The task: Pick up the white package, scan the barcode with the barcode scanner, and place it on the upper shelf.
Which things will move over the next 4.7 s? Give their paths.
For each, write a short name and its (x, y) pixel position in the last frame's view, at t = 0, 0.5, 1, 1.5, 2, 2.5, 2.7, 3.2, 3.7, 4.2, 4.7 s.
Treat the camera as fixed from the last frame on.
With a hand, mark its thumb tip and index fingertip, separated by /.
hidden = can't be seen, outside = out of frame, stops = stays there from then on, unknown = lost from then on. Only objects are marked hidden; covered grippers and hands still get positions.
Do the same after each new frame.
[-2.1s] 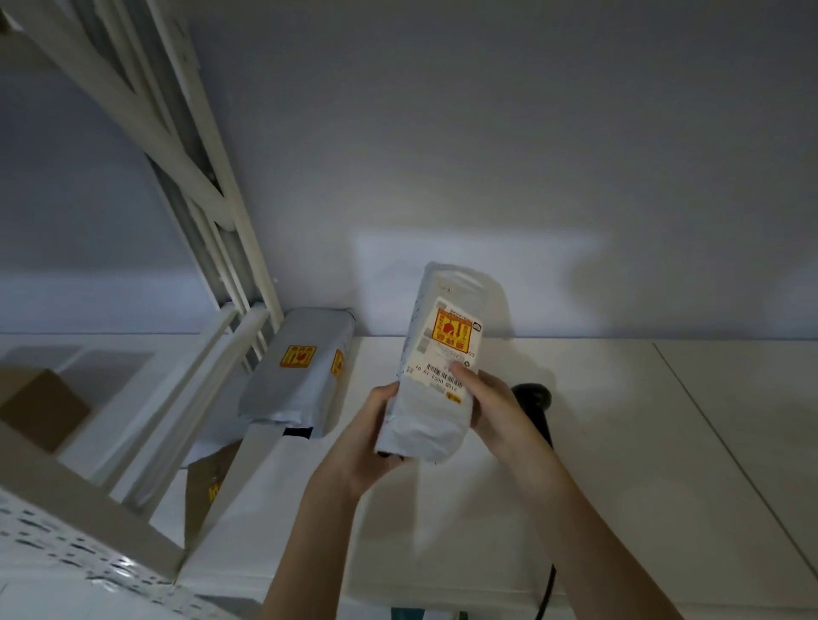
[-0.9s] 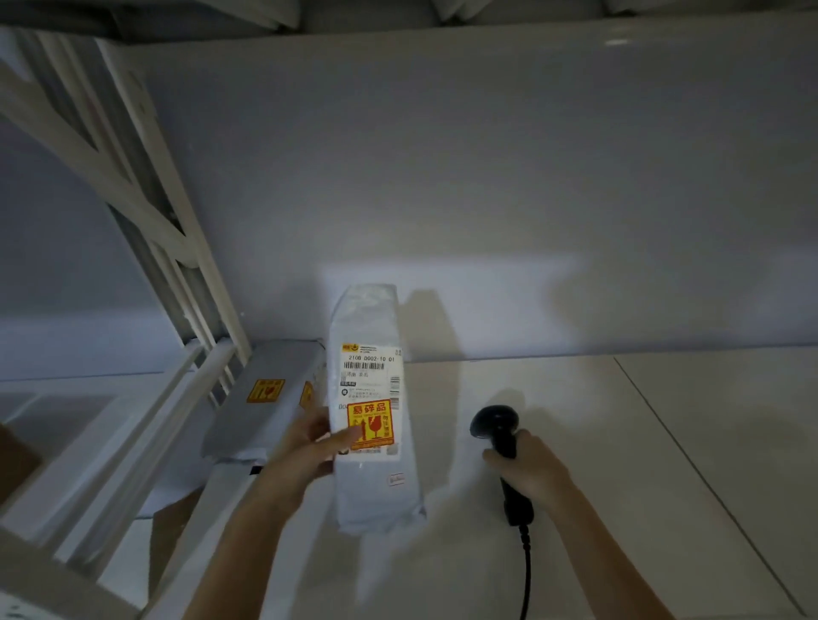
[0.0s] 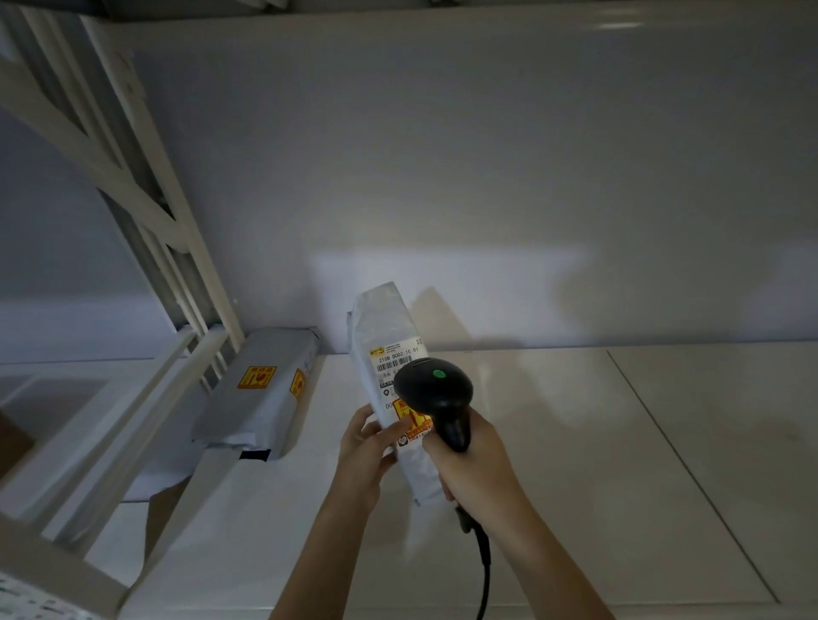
narrow white package with fragile sticker on its label: (396, 387) (397, 389) (376, 407) (399, 423) (641, 462) hidden hidden hidden hidden hidden hidden
black corded barcode scanner: (449, 426) (458, 420) (500, 422) (493, 437) (492, 426) stops
left hand: (408, 424)/(396, 403) (410, 424)/(397, 403) (381, 432)/(372, 416) (391, 433)/(384, 428) (612, 453)/(612, 454) unknown
right hand: (423, 427)/(433, 432) (430, 424)/(440, 433) (482, 410)/(489, 414) (488, 413)/(508, 413) (691, 585)/(718, 442) unknown

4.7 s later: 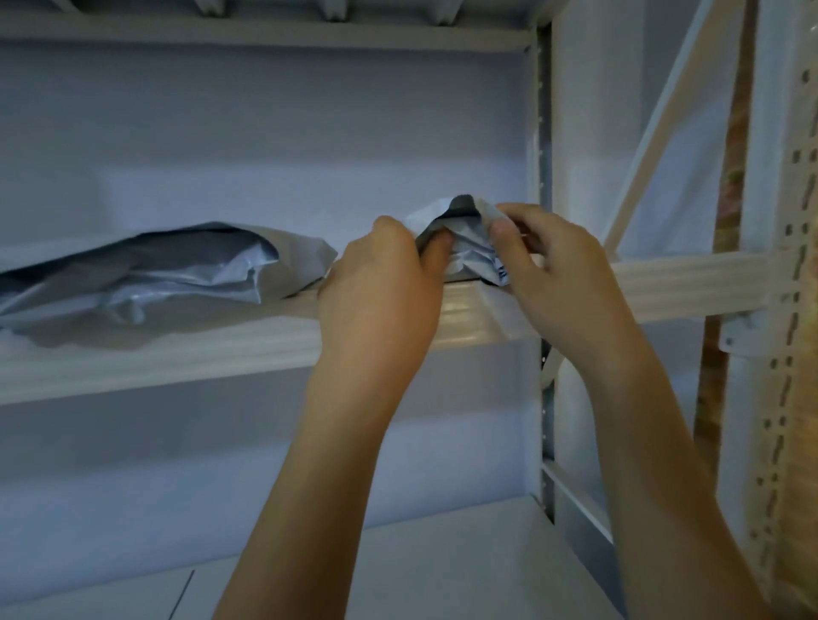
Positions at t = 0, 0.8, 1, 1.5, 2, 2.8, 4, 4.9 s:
left hand: (448, 216)/(418, 239) outside outside outside outside outside outside outside
right hand: (499, 215)/(486, 207) outside outside outside outside outside outside outside

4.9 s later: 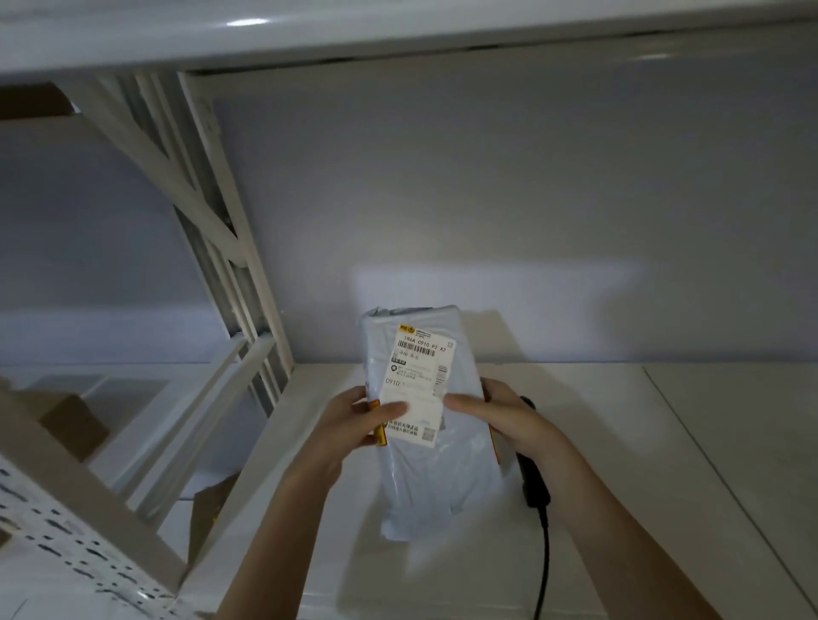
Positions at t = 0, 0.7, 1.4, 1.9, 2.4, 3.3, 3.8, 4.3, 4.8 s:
wide white package with shipping label: (429, 415) (423, 416) (429, 399) (423, 407) (398, 412) outside hidden hidden hidden
black corded barcode scanner: (532, 467) (526, 445) (486, 415) (505, 410) (501, 444) (748, 565) hidden hidden hidden
left hand: (407, 407)/(399, 393) (406, 420)/(395, 410) (441, 416)/(425, 403) (428, 420)/(411, 409) (387, 420)/(379, 414) outside unknown
right hand: (443, 401)/(436, 389) (508, 439)/(509, 446) (465, 417)/(466, 427) (485, 407)/(493, 416) (485, 424)/(508, 433) outside unknown

